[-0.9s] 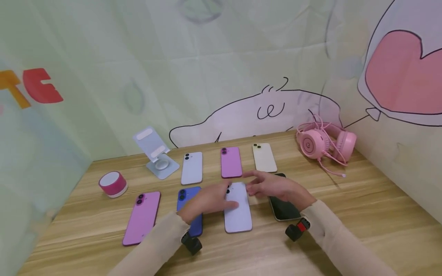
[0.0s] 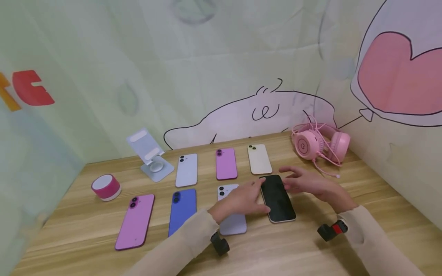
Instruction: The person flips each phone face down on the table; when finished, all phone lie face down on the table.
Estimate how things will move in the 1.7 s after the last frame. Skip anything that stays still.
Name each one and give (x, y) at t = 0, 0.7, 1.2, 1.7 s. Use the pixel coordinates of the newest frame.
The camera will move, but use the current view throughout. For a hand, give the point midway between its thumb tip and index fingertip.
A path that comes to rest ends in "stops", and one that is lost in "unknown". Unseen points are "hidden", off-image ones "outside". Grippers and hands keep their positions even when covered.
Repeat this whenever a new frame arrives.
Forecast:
silver-edged phone with black screen: (278, 199) (277, 197) (272, 195) (264, 196)
left hand: (258, 192) (260, 191) (261, 181) (254, 177)
right hand: (271, 177) (270, 169) (264, 166) (262, 171)

